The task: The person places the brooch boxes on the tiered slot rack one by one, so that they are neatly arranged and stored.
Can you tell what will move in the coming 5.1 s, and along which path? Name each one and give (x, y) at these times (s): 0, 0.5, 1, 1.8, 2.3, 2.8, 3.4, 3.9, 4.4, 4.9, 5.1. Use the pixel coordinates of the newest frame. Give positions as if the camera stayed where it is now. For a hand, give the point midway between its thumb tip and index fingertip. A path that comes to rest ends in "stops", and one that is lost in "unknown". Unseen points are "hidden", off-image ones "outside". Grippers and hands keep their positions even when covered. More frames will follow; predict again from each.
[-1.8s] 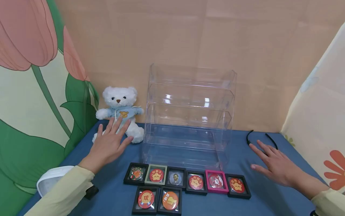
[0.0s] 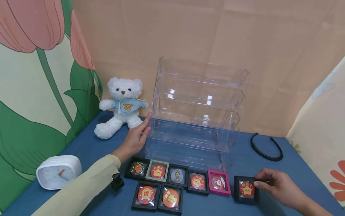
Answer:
black brooch box with red star badge: (247, 190) (253, 169) (236, 146) (194, 109) (185, 111) (178, 112) (168, 110) (164, 109) stops
right hand: (250, 182) (261, 165) (244, 143) (203, 109) (192, 109) (185, 110) (176, 108) (171, 108) (174, 111) (193, 159) (207, 173)

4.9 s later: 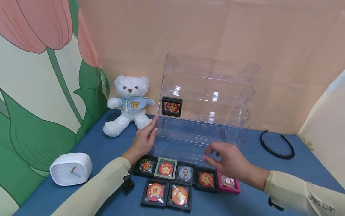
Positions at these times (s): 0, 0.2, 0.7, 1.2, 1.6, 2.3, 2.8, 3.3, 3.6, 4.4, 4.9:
pink brooch box: (229, 182) (229, 182) (228, 180) (228, 180) (230, 181) (234, 184) (236, 187) (242, 170) (244, 157) (229, 131) (215, 114)
right hand: (202, 157) (216, 171) (233, 181) (232, 180) (233, 181) (237, 184) (243, 182) (250, 168) (254, 156) (236, 129) (223, 112)

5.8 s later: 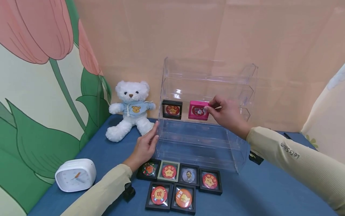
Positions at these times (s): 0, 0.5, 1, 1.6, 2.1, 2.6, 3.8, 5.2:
pink brooch box: (199, 111) (195, 112) (192, 112) stops
black brooch box with red star badge: (210, 181) (210, 181) (210, 181) (210, 181) (210, 181) (210, 181) (219, 188) (226, 191)
right hand: (204, 108) (200, 110) (197, 109) (198, 109) (210, 122) (216, 178) (221, 184) (229, 189)

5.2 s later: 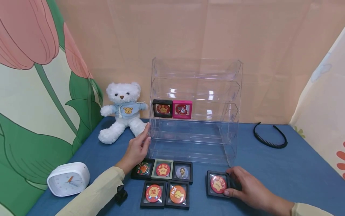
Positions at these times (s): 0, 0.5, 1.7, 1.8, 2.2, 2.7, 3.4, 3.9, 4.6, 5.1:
black brooch box with red star badge: (218, 184) (220, 187) (223, 142) (224, 135) (222, 118) (214, 107) (204, 109) (202, 112) stops
right hand: (221, 183) (224, 186) (233, 141) (234, 135) (232, 117) (222, 106) (211, 107) (208, 109) (206, 108) (206, 118)

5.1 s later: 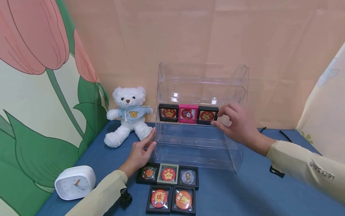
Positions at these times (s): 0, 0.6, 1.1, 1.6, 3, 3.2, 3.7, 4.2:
black brooch box with blue portrait badge: (188, 177) (188, 177) (188, 177) (189, 177) (226, 197) (226, 197) (226, 197) (228, 200)
right hand: (212, 122) (198, 178) (189, 177) (192, 178) (228, 194) (228, 193) (229, 195) (231, 190)

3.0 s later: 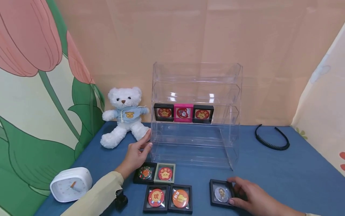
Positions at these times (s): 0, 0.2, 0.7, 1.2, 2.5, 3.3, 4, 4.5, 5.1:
black brooch box with blue portrait badge: (222, 194) (222, 194) (223, 194) (224, 197) (232, 154) (235, 113) (229, 102) (226, 106) (223, 112)
right hand: (224, 192) (225, 190) (225, 192) (227, 187) (240, 151) (245, 109) (236, 97) (232, 102) (229, 107)

